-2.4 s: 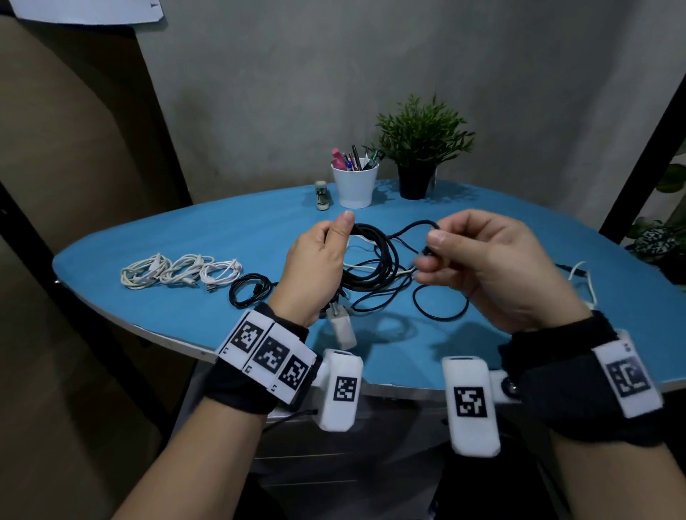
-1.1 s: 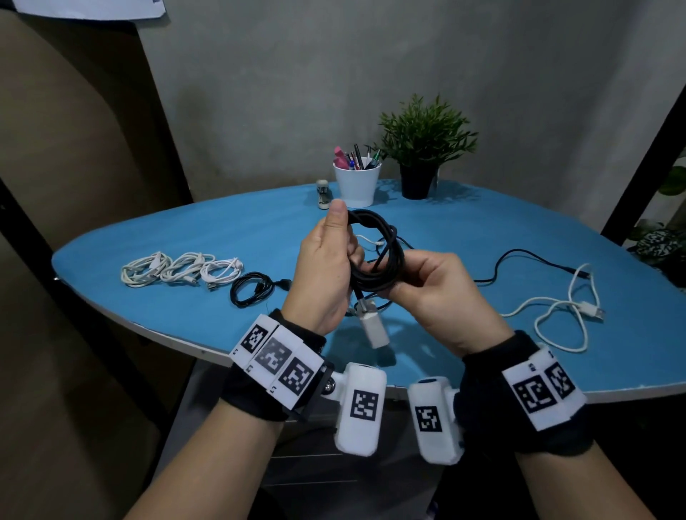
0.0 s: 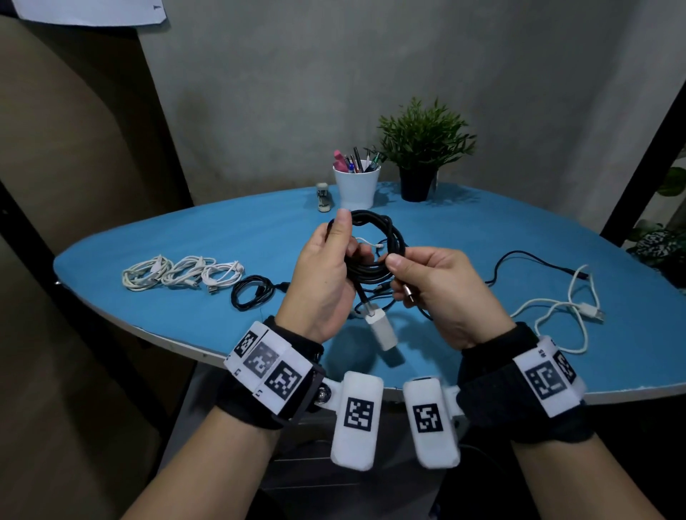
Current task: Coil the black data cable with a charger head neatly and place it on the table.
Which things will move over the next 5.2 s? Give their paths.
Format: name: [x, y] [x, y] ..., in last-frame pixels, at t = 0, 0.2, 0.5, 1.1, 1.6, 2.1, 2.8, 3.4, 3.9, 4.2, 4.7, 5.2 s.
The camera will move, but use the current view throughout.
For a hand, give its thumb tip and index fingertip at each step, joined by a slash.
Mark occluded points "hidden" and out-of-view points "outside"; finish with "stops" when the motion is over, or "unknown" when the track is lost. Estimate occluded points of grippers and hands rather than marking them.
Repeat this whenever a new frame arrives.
black cable with white charger head: [371, 252] [371, 260] [379, 246] [394, 233] [374, 246] [361, 253] [371, 250] [377, 267] [366, 268] stops
left hand: [342, 209]/[347, 236] [349, 214]/[357, 233] [361, 257]/[353, 252] [366, 290]/[365, 289] [322, 234]/[318, 241] [357, 246]/[356, 236] [371, 250]/[374, 251] [389, 219]/[378, 247] [370, 239]/[366, 251] [361, 251]/[353, 246] [366, 247]/[377, 242] [364, 232]/[372, 239]
right hand: [385, 258]/[376, 265] [387, 261]/[381, 271] [401, 249]/[393, 255] [420, 232]/[412, 235] [397, 247]/[387, 245] [380, 252]/[368, 251] [394, 245]/[383, 245] [392, 246]/[377, 239] [401, 252]/[388, 245] [398, 251]/[399, 259] [393, 245]/[390, 253] [386, 251]/[385, 257]

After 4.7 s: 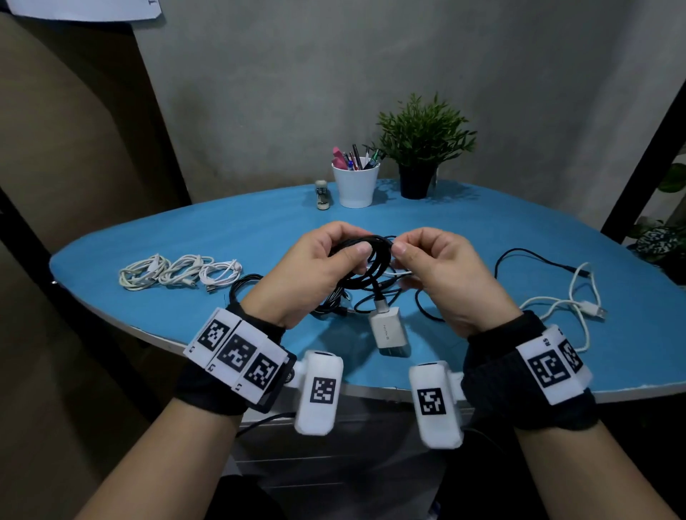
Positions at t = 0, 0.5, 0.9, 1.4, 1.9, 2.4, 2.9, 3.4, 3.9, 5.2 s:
black cable with white charger head: [367, 267] [364, 270] [380, 275] [378, 283] [374, 278] [371, 280] [371, 279] [373, 281] [373, 275] [370, 275]
left hand: [366, 245]/[376, 240] [364, 230]/[372, 237] [372, 244]/[364, 285] [372, 248]/[382, 266] [371, 232]/[370, 256] [378, 237]/[370, 252] [378, 233]/[381, 250] [388, 246]/[386, 254] [390, 243]/[381, 252] [390, 244]/[388, 248]
right hand: [392, 243]/[390, 252] [386, 250]/[384, 255] [407, 226]/[401, 230] [407, 224]/[406, 224] [389, 268]/[393, 269] [381, 263]/[390, 260] [384, 257]/[387, 246] [386, 265]/[388, 257] [381, 260]/[391, 256] [387, 255]/[393, 247]

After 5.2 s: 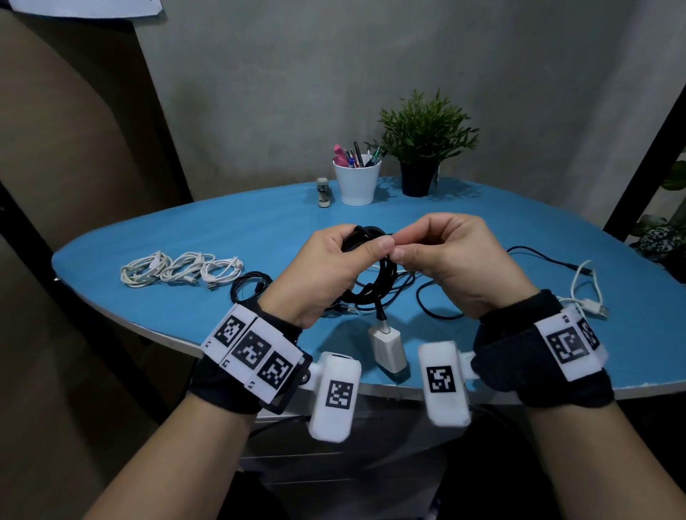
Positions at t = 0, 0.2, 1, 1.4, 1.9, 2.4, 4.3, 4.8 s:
black cable with white charger head: [371, 272] [371, 273] [369, 279] [366, 282] [365, 277] [329, 234] [296, 256] [284, 234]
left hand: [391, 241]/[389, 245] [390, 241]/[389, 247] [390, 253]/[377, 257] [396, 257]/[375, 261] [358, 229]/[360, 239] [353, 297]/[343, 268] [279, 268]/[270, 261] [271, 220]/[274, 225]
right hand: [388, 253]/[394, 244] [393, 256]/[392, 243] [387, 249]/[386, 243] [386, 241]/[389, 232] [366, 265]/[367, 244] [342, 230]/[346, 219] [314, 248]/[316, 240] [313, 222]/[309, 212]

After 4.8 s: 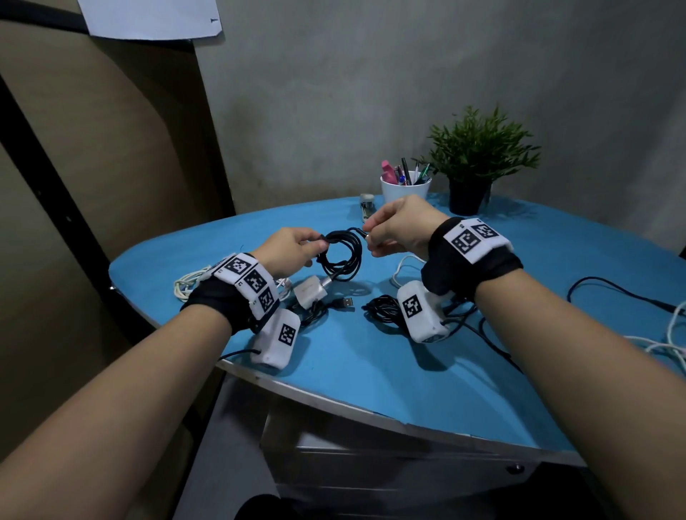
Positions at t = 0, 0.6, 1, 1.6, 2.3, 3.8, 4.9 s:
black cable with white charger head: [340, 255] [349, 220] [364, 239] [371, 265] [374, 269] [378, 269] [383, 277]
left hand: [325, 240]/[328, 245] [351, 180]/[344, 204] [375, 211]/[370, 222] [372, 232]/[385, 246] [371, 236]/[378, 250] [371, 236]/[364, 244] [377, 254]/[374, 265]
right hand: [371, 245]/[369, 235] [380, 221]/[381, 213] [394, 222]/[402, 214] [390, 246]/[398, 232] [391, 255]/[397, 236] [382, 256]/[382, 229] [391, 261]/[391, 234]

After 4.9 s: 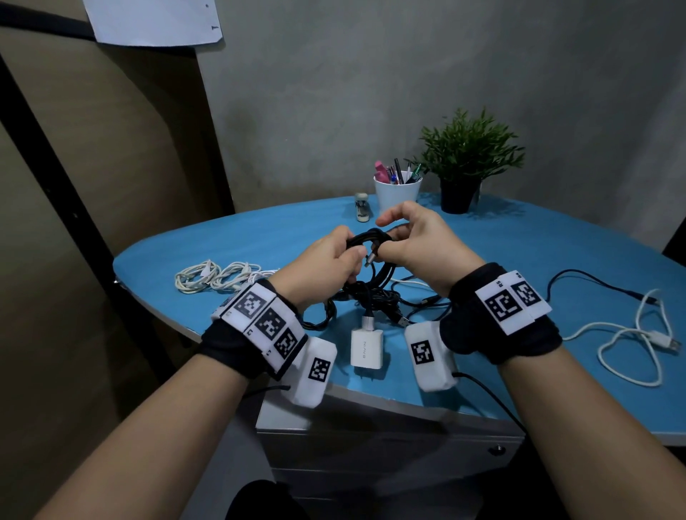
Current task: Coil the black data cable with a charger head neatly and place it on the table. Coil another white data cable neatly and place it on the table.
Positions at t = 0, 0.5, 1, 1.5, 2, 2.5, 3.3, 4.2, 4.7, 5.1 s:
black cable with white charger head: [369, 266] [370, 253] [366, 273] [361, 276] [355, 243] [341, 225] [342, 264] [354, 268] stops
white data cable: [627, 339] [627, 339] [627, 339] [627, 339] [627, 339] [627, 339] hidden [408, 274] [577, 191] [672, 212]
left hand: [363, 245]/[360, 254] [360, 229]/[367, 236] [364, 224]/[363, 232] [358, 225]/[349, 233] [365, 295]/[350, 269] [320, 264]/[319, 246] [321, 294]/[322, 279] [367, 294]/[372, 283] [375, 299]/[372, 294] [452, 176]/[468, 178]
right hand: [376, 251]/[376, 226] [381, 236]/[379, 221] [371, 243]/[356, 236] [374, 254]/[376, 243] [377, 229]/[383, 221] [369, 228]/[355, 216] [362, 261]/[364, 267] [429, 297]/[437, 289] [519, 189]/[516, 201] [536, 215]/[537, 230]

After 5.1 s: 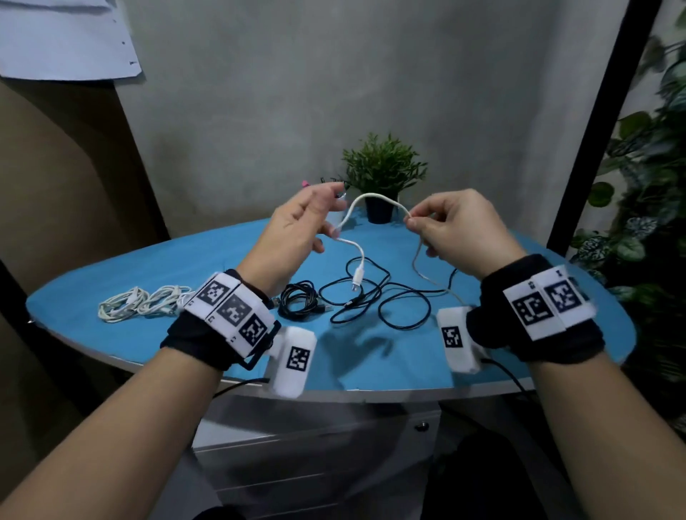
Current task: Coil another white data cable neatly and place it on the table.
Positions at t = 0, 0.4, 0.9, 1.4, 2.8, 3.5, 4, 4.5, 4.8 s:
white data cable: [386, 201] [393, 269] [368, 230] [382, 243] [382, 263] [434, 292] [377, 271] [403, 272] [396, 279]
left hand: [330, 189]/[347, 190] [357, 261]/[361, 231] [331, 214]/[338, 219] [350, 292]/[344, 301] [349, 234]/[338, 248] [395, 360]/[392, 368] [338, 251]/[345, 254] [371, 351]/[380, 357] [368, 326]/[362, 335]
right hand: [406, 216]/[407, 228] [395, 233]/[395, 233] [386, 241]/[377, 231] [430, 198]/[401, 208] [385, 262]/[384, 305] [436, 250]/[418, 249] [381, 290]/[388, 325] [426, 231]/[407, 235] [401, 259]/[388, 268]

